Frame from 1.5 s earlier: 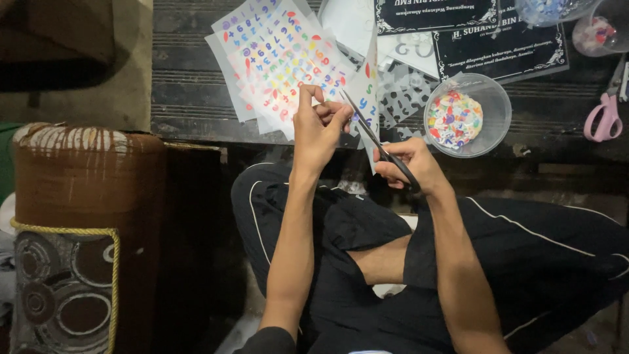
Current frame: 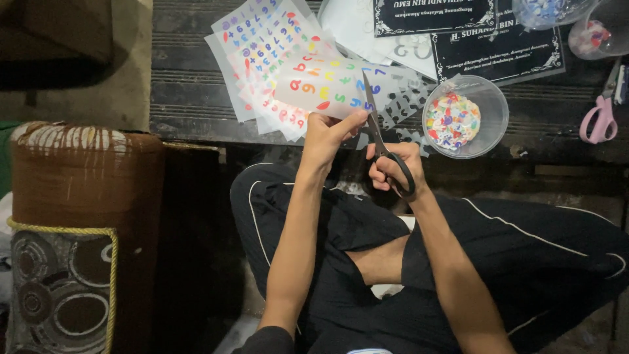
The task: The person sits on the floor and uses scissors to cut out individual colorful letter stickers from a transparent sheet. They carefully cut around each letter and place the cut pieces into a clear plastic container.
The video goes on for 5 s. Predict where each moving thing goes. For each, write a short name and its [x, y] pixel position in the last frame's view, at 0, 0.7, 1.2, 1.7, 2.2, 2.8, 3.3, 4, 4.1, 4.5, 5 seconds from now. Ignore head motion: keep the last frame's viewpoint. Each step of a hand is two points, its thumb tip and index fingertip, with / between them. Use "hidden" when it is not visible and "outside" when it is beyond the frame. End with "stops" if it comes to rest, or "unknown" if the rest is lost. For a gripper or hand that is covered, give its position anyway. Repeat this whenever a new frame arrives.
black-handled scissors: [380, 145] [379, 143] [380, 141] [379, 142] [374, 144] [376, 144] [374, 144] [370, 134] [372, 132] [373, 130] [384, 131]
transparent sheet of colorful letter stickers: [329, 84] [326, 80] [332, 69] [343, 81] [347, 84] [355, 88] [361, 90] [360, 88] [361, 86] [361, 90] [366, 101]
left hand: [365, 115]/[359, 115] [364, 115]/[358, 118] [358, 109]/[355, 114] [352, 104]/[351, 109] [343, 99]/[345, 104] [345, 105]/[334, 84] [346, 105]/[340, 82] [344, 91]/[343, 86] [345, 92]/[345, 87] [345, 90]/[344, 83] [353, 93]/[341, 84]
right hand: [379, 157]/[369, 156] [378, 157]/[373, 159] [380, 156]/[372, 157] [377, 159]/[372, 158] [372, 163]/[369, 162] [372, 161]/[370, 160] [368, 160]/[370, 160] [361, 144]/[367, 148] [363, 144]/[368, 148] [366, 143]/[370, 148] [378, 145]/[381, 152]

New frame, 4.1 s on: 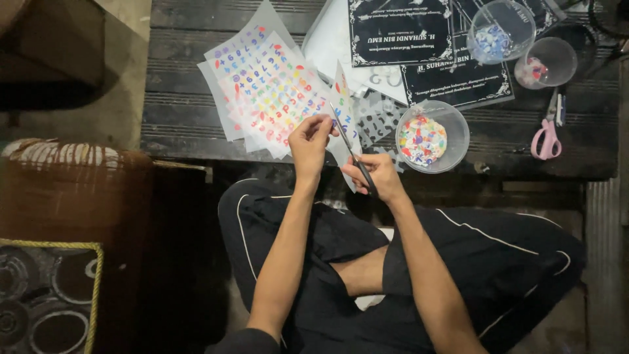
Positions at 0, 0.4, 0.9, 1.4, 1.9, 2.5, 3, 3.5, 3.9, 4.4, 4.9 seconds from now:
black-handled scissors: [354, 156] [355, 154] [364, 155] [366, 162] [362, 159] [365, 162] [368, 162] [369, 162] [368, 161] [367, 166] [366, 166]
transparent sheet of colorful letter stickers: [343, 116] [343, 119] [348, 129] [347, 115] [347, 118] [348, 124] [353, 124] [356, 130] [354, 128] [361, 132] [364, 136]
left hand: [329, 121]/[329, 116] [329, 119]/[328, 113] [336, 122]/[325, 114] [333, 126]/[328, 124] [333, 130]/[329, 127] [335, 130]/[330, 128] [340, 133]/[334, 130] [341, 134]/[337, 130] [332, 128]/[337, 127] [334, 136]/[336, 135] [336, 138]/[337, 137]
right hand: [346, 167]/[351, 170] [349, 166]/[352, 170] [359, 168]/[363, 173] [361, 175]/[371, 183] [357, 172]/[364, 178] [359, 176]/[361, 176] [362, 174]/[370, 178] [365, 175]/[373, 180] [361, 174]/[364, 174] [363, 178]/[362, 176] [359, 178]/[359, 178]

